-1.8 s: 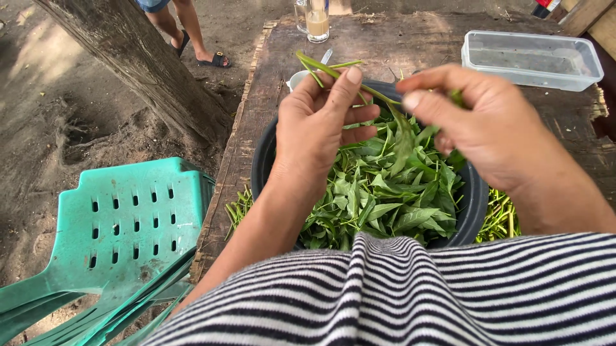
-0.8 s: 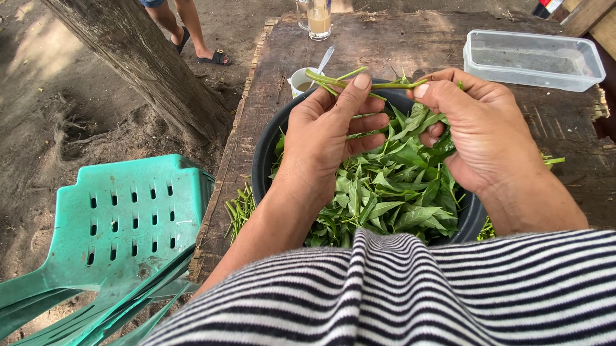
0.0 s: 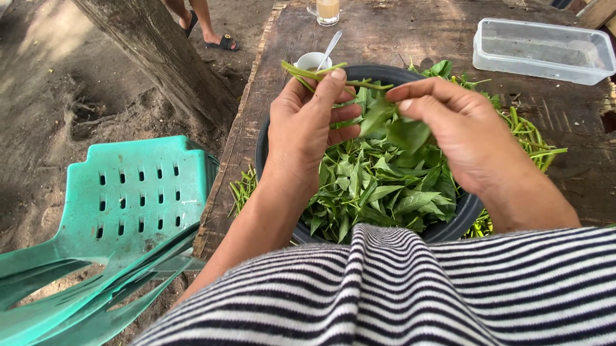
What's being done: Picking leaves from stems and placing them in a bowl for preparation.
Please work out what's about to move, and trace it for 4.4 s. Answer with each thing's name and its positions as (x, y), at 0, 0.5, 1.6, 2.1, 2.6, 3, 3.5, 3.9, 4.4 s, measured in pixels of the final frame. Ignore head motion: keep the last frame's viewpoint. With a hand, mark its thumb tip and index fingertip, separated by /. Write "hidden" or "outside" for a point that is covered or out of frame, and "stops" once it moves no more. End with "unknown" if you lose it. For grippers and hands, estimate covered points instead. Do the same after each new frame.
leafy green stem: (348, 83) (348, 115) (398, 160) (428, 152) hidden hidden hidden hidden hidden
leafy stem with brownish end: hidden hidden outside outside outside outside outside (615, 220) outside
clear plastic bag of greens: hidden hidden (587, 264) (587, 264) (587, 264) (587, 264) (597, 259) (503, 220) (503, 220)
left hand: (336, 73)/(339, 80) (360, 115)/(357, 119) (312, 199)/(324, 168) (308, 200)/(322, 168) (309, 204)/(324, 173) (323, 204)/(326, 184) (325, 206)/(329, 182) (320, 206)/(325, 182) (322, 212)/(317, 187)
right hand: (411, 104)/(400, 97) (375, 137)/(364, 131) (400, 174)/(401, 177) (425, 185)/(429, 181) (515, 167)/(524, 157) outside (555, 259)/(558, 255) (582, 227)/(602, 233) outside

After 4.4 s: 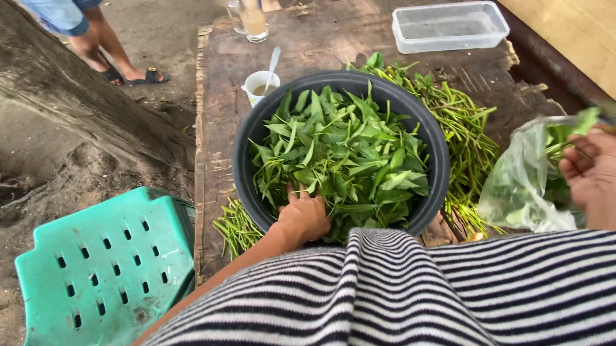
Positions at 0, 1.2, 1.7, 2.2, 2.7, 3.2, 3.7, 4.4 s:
leafy stem with brownish end: (576, 139) hidden hidden (509, 12) (386, 134) (369, 110) (345, 107) (364, 99)
left hand: (329, 217)/(315, 194) (325, 217)/(316, 198) (327, 216)/(315, 195) (328, 202)/(315, 180) (348, 180)/(326, 160) (326, 99)/(327, 88) (331, 85)/(332, 89) (372, 109)/(368, 105)

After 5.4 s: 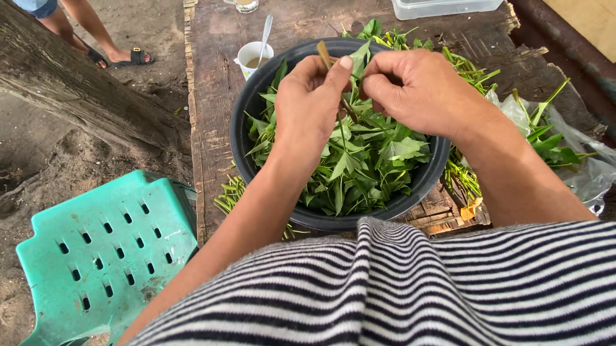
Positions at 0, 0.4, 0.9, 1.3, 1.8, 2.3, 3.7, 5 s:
leafy stem with brownish end: (345, 98) (346, 90) (340, 97) (339, 88) (347, 80) (359, 76) (330, 67) (306, 43)
handful of plucked green leaves: hidden hidden (412, 113) (433, 116) (435, 117) (435, 120) (414, 121) (407, 107)
left hand: (344, 57)/(346, 71) (365, 68)/(364, 74) (358, 64)/(357, 70) (348, 50)/(347, 61) (327, 30)/(338, 49) (370, 69)/(350, 43) (343, 60)/(317, 31) (282, 24)/(257, 14)
right hand: (371, 79)/(366, 87) (378, 77)/(377, 91) (393, 63)/(385, 80) (395, 45)/(383, 59) (381, 79)/(375, 75) (385, 76)/(383, 78) (397, 45)/(390, 68) (401, 22)/(403, 49)

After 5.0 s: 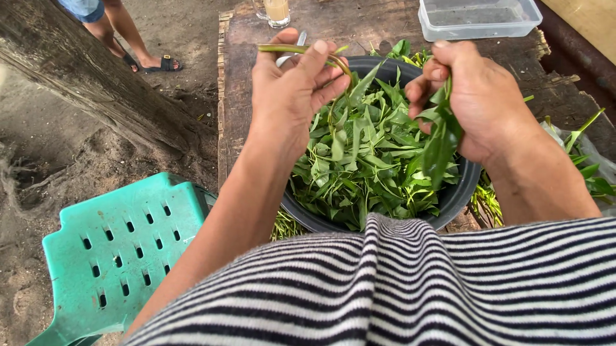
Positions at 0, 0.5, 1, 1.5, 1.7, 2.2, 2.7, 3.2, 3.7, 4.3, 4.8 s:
leafy stem with brownish end: (342, 65) (356, 52) (374, 52) (362, 57) (361, 58) (365, 58) (378, 55) (376, 58) (380, 64) (379, 71) (390, 73)
handful of plucked green leaves: (441, 135) (442, 132) (442, 126) (430, 107) (416, 105) (416, 109) (425, 128) (435, 129) (450, 133) stops
left hand: (321, 46)/(296, 35) (311, 8)/(305, 11) (362, 42)/(372, 55) (357, 35)/(364, 29) (359, 44)/(368, 36) (365, 53)/(370, 48) (378, 54)/(389, 53) (370, 52)/(384, 50) (374, 48)/(380, 51) (386, 65)/(379, 55) (394, 69)/(391, 63)
right hand: (440, 51)/(441, 77) (370, 74)/(363, 76) (379, 64)/(378, 71) (375, 76)/(377, 78) (370, 75)/(375, 80) (372, 63)/(373, 71) (396, 61)/(391, 82) (412, 65)/(410, 85) (400, 77)/(396, 77) (396, 91)/(398, 92) (408, 83)/(407, 98)

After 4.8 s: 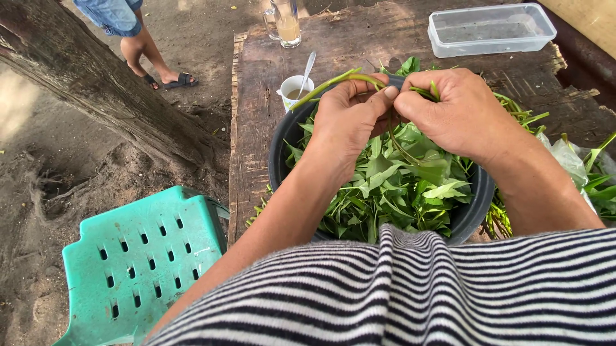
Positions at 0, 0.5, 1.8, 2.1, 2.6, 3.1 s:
left hand: (391, 87)/(388, 81) (396, 82)/(394, 76) (389, 81)/(385, 76) (389, 74)/(388, 76) (391, 98)/(390, 95) (395, 96)/(397, 99)
right hand: (404, 100)/(404, 113) (419, 85)/(421, 108) (397, 115)/(386, 114) (397, 114)/(393, 116) (400, 114)/(394, 120) (405, 102)/(407, 115)

